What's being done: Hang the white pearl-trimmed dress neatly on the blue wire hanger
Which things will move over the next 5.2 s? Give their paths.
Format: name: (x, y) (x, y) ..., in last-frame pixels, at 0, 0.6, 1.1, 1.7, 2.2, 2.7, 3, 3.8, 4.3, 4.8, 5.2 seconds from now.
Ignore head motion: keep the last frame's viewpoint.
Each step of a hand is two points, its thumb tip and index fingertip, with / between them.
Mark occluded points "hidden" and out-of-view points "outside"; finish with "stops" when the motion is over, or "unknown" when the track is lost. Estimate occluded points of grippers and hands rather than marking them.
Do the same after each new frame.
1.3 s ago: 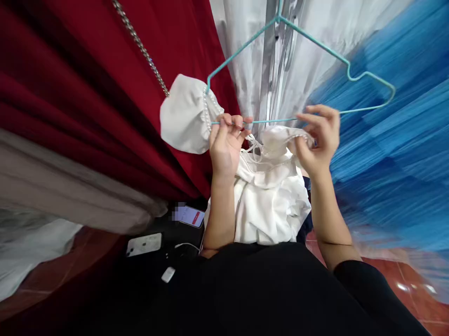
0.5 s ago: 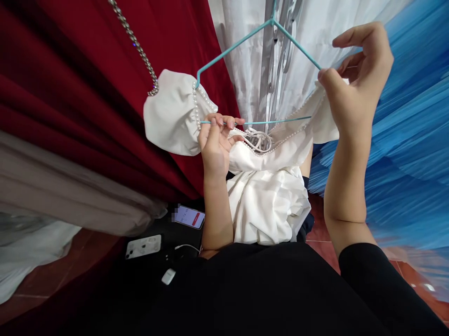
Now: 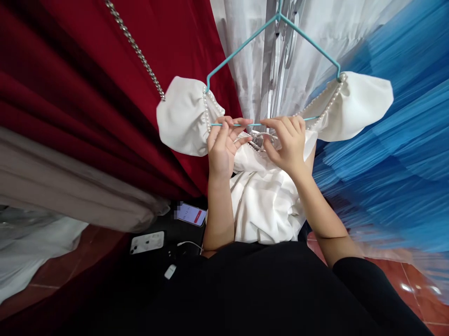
white pearl-trimmed dress: (263, 179) (261, 178) (260, 176) (267, 183) (268, 185) (269, 182) (268, 182) (263, 189) (260, 186) (263, 185) (269, 186)
blue wire hanger: (276, 75) (279, 74) (278, 72) (276, 74) (273, 71) (269, 70) (267, 71) (279, 74) stops
left hand: (228, 118)/(233, 125) (215, 125)/(221, 126) (201, 85)/(202, 73) (237, 127)/(231, 125) (236, 122)/(240, 123) (225, 120)/(230, 120) (223, 120)/(227, 120) (230, 137)/(228, 133) (153, 90)/(149, 67) (209, 103)/(230, 113) (235, 112)/(248, 118)
right hand: (265, 134)/(260, 123) (272, 132)/(262, 123) (268, 136)/(259, 118) (268, 137)/(257, 118) (267, 140)/(256, 120) (336, 86)/(329, 78) (350, 99)/(338, 101) (289, 127)/(280, 119) (288, 126)/(280, 123) (286, 125)/(278, 124) (287, 128)/(278, 120)

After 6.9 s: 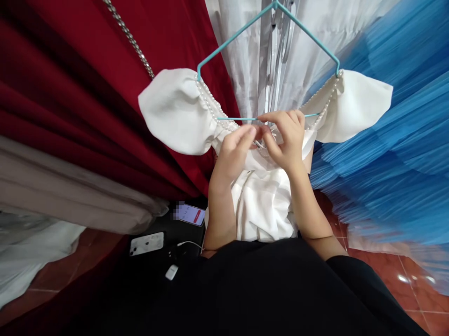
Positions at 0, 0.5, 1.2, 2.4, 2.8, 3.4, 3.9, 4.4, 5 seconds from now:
blue wire hanger: (272, 67) (275, 66) (271, 68) (262, 67) (267, 65) (281, 67) stops
left hand: (258, 126)/(265, 132) (220, 92)/(208, 66) (213, 123)/(209, 122) (229, 121)/(223, 115) (234, 120)/(231, 115) (205, 129)/(202, 127) (150, 93)/(149, 69) (167, 89)/(175, 76) (151, 96)/(149, 74)
right hand: (267, 126)/(258, 122) (273, 128)/(261, 120) (276, 127)/(259, 121) (366, 59)/(355, 65) (297, 143)/(291, 139) (285, 119)/(281, 114) stops

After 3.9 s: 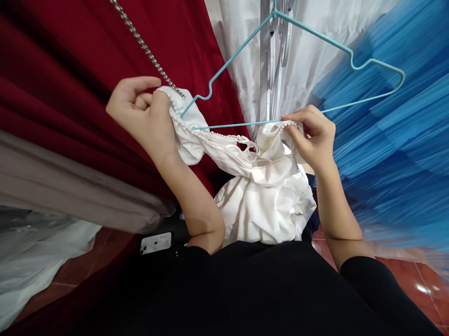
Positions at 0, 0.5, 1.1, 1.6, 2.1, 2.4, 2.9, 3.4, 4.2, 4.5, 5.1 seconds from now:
white pearl-trimmed dress: (261, 185) (261, 184) (260, 186) (263, 184) (269, 184) (268, 182) (270, 175) (270, 175) (266, 178) (263, 178) (261, 176)
blue wire hanger: (278, 71) (277, 72) (278, 74) (277, 72) (279, 69) (275, 73) (270, 72) (267, 74) (268, 73) (275, 73) (276, 73)
left hand: (158, 102)/(157, 80) (173, 97)/(181, 85) (159, 105)/(158, 85) (196, 61)/(187, 57) (246, 115)/(245, 118) (245, 122)/(238, 122) (240, 123)/(233, 129) (241, 122)/(234, 130) (243, 125)/(237, 131) (250, 135)/(251, 134) (193, 105)/(203, 85)
right hand: (286, 124)/(281, 119) (287, 124)/(282, 118) (286, 123)/(282, 117) (287, 122)/(283, 119) (287, 122)/(281, 115) (338, 125)/(334, 115) (411, 82)/(416, 69) (395, 69)/(391, 57) (258, 125)/(256, 113) (267, 127)/(258, 122) (268, 129)/(260, 123)

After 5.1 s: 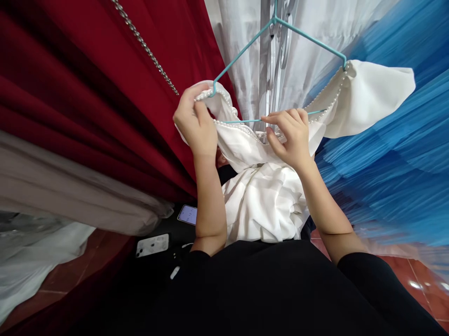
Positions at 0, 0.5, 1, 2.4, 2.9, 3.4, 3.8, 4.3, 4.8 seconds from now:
white pearl-trimmed dress: (261, 175) (262, 178) (269, 181) (267, 184) (261, 184) (265, 182) (271, 182) (269, 177) (268, 176)
blue wire hanger: (276, 75) (273, 75) (269, 74) (278, 72) (278, 74) (279, 73) (276, 71) (268, 75) (265, 76)
left hand: (194, 105)/(204, 85) (215, 130)/(211, 128) (223, 119)/(228, 119) (218, 129)/(219, 128) (160, 114)/(154, 96) (207, 94)/(211, 82) (235, 115)/(242, 117) (224, 119)/(226, 127) (228, 121)/(226, 129)
right hand: (268, 129)/(260, 123) (268, 130)/(258, 123) (306, 105)/(313, 84) (293, 118)/(286, 112) (291, 117)/(288, 116) (290, 119)/(287, 117) (288, 123)/(284, 120) (393, 108)/(398, 115) (346, 46)/(363, 47)

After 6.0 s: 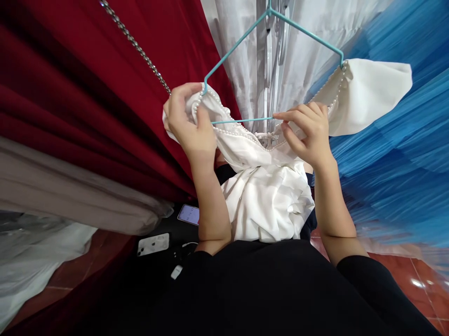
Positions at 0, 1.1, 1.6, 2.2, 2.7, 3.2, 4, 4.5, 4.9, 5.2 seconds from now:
blue wire hanger: (272, 69) (263, 70) (260, 67) (261, 71) (273, 69) (276, 70) (276, 70) (270, 71) (263, 71) (260, 73)
left hand: (209, 107)/(203, 89) (213, 127)/(218, 114) (221, 122)/(225, 123) (225, 123)/(226, 122) (229, 130)/(233, 126) (166, 120)/(158, 114) (246, 124)/(256, 137) (224, 113)/(230, 129) (213, 108)/(221, 125) (217, 109)/(224, 125)
right hand: (286, 124)/(273, 118) (280, 128)/(264, 119) (315, 96)/(318, 75) (319, 131)/(310, 127) (286, 123)/(278, 117) (293, 123)/(283, 115) (288, 125)/(280, 116) (319, 126)/(315, 115) (393, 82)/(401, 78) (336, 73)/(338, 51)

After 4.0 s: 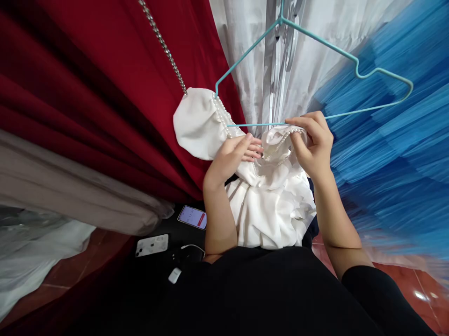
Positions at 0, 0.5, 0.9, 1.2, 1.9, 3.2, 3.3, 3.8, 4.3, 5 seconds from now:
white pearl-trimmed dress: (267, 189) (269, 187) (271, 180) (271, 181) (267, 184) (264, 187) (264, 189) (270, 188) (270, 188) (265, 191)
blue wire hanger: (283, 77) (278, 78) (271, 78) (268, 79) (273, 79) (278, 80) (278, 78) (267, 77) (270, 77) (280, 77)
left hand: (251, 129)/(261, 142) (230, 117)/(235, 134) (220, 112)/(227, 130) (224, 114)/(229, 129) (231, 117)/(238, 132) (236, 133)/(234, 124) (248, 132)/(247, 122) (226, 116)/(224, 120) (232, 115)/(230, 118) (230, 141)/(227, 134)
right hand: (294, 131)/(285, 122) (325, 133)/(321, 122) (401, 93)/(410, 89) (343, 82)/(347, 61) (271, 137)/(271, 136) (268, 127)/(270, 127) (269, 127)/(269, 126) (335, 92)/(335, 81) unknown

